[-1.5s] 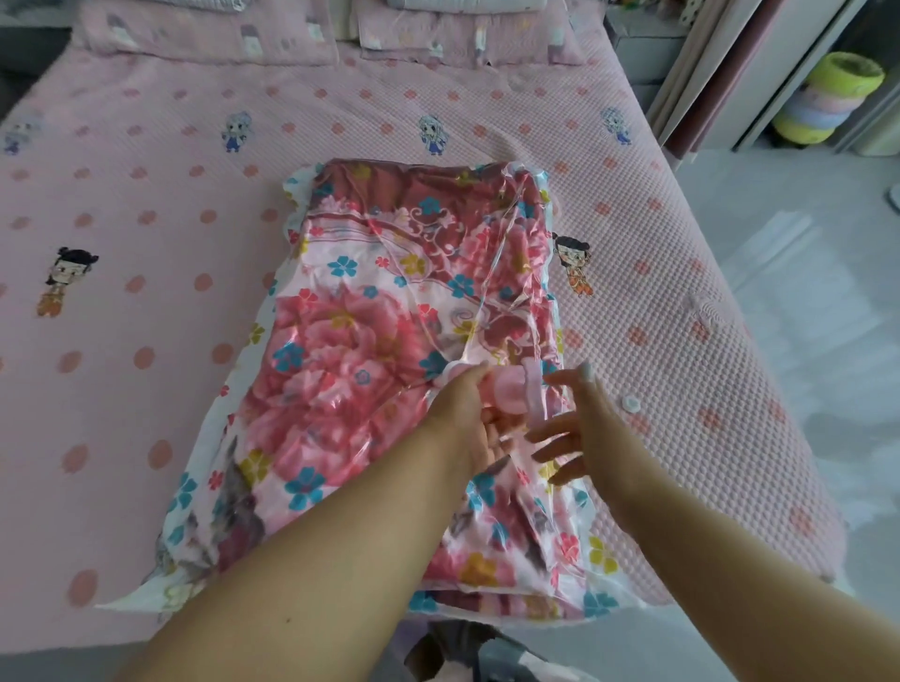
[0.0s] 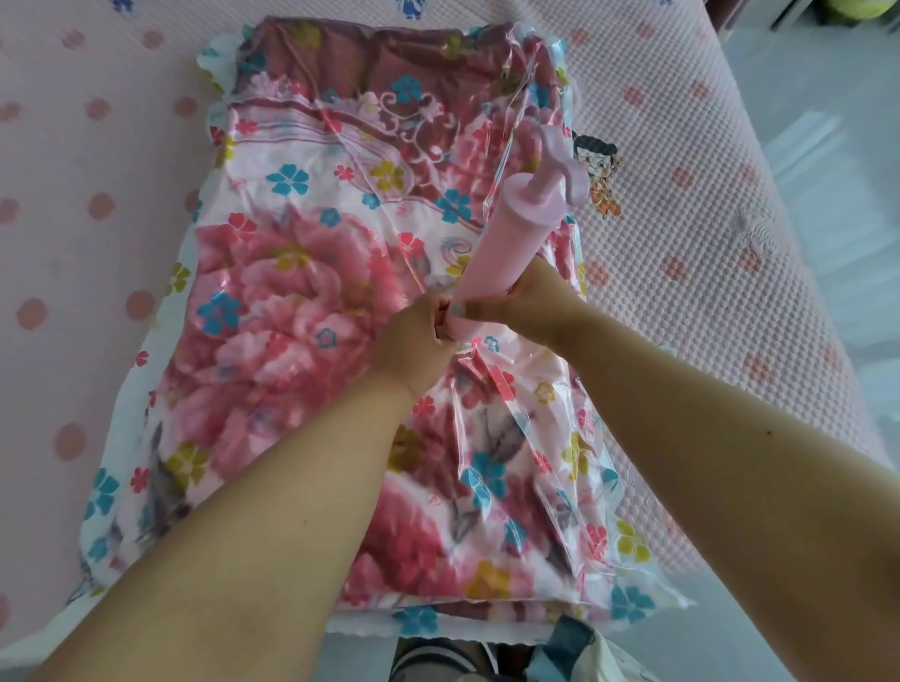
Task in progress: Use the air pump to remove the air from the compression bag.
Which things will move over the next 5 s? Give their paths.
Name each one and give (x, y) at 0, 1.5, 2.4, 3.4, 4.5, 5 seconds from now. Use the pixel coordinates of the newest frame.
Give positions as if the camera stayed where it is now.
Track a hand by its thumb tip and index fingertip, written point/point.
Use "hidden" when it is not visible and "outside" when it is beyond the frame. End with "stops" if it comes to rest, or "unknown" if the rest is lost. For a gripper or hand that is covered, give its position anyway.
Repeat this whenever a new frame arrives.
pink hand air pump: (509, 239) (522, 256) (497, 225) (666, 357) (616, 339) (616, 339)
white round valve cap: (666, 354) (666, 354) (666, 354) (666, 354) (505, 328) (468, 331)
left hand: (461, 326)/(456, 314) (457, 331)/(459, 309) (482, 339)/(456, 310) (635, 313)/(625, 324) (484, 308)/(510, 326) (436, 324)/(449, 328)
right hand: (455, 313)/(466, 276) (456, 322)/(475, 301) (456, 296)/(479, 253) (636, 378)/(658, 361) (499, 331)/(507, 322) (472, 345)/(466, 310)

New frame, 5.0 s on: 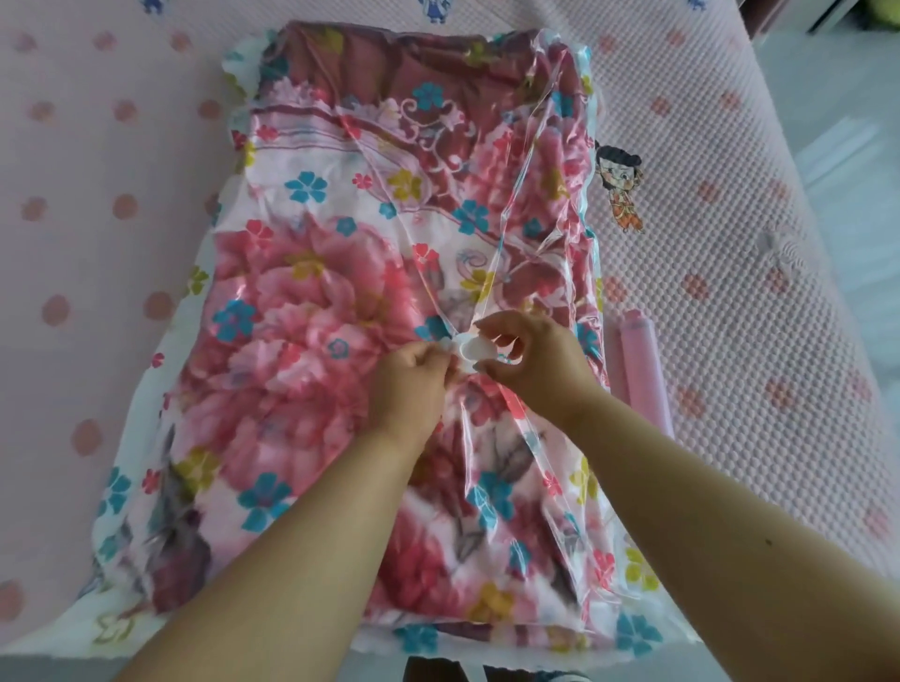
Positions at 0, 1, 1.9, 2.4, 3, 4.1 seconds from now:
white round valve cap: (480, 349) (466, 350) stops
left hand: (448, 342)/(461, 346) (463, 397)/(433, 345) stops
right hand: (483, 364)/(479, 327) (450, 353)/(494, 339) (471, 365)/(464, 323) (457, 350)/(473, 326) (452, 344)/(472, 314) (454, 347)/(474, 322)

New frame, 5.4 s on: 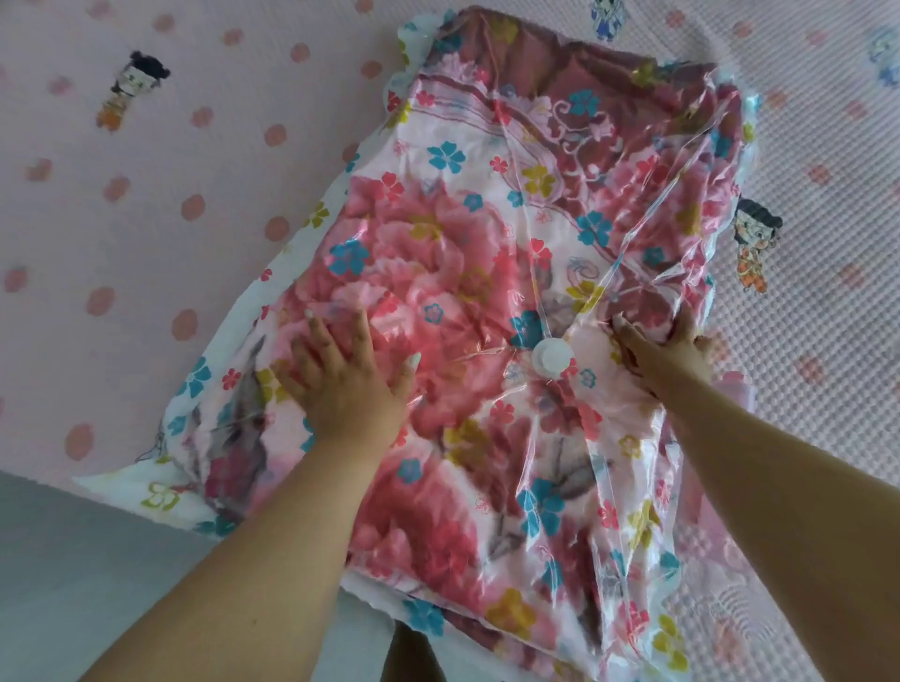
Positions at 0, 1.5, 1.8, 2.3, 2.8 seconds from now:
floral compression bag with quilt: (485, 316) outside outside outside outside
left hand: (412, 353)/(351, 304) (12, 292)/outside outside outside outside
right hand: (612, 321)/(681, 304) (154, 200)/(191, 149) (105, 155)/(146, 111) (88, 144)/(126, 99) (15, 170)/(55, 129)

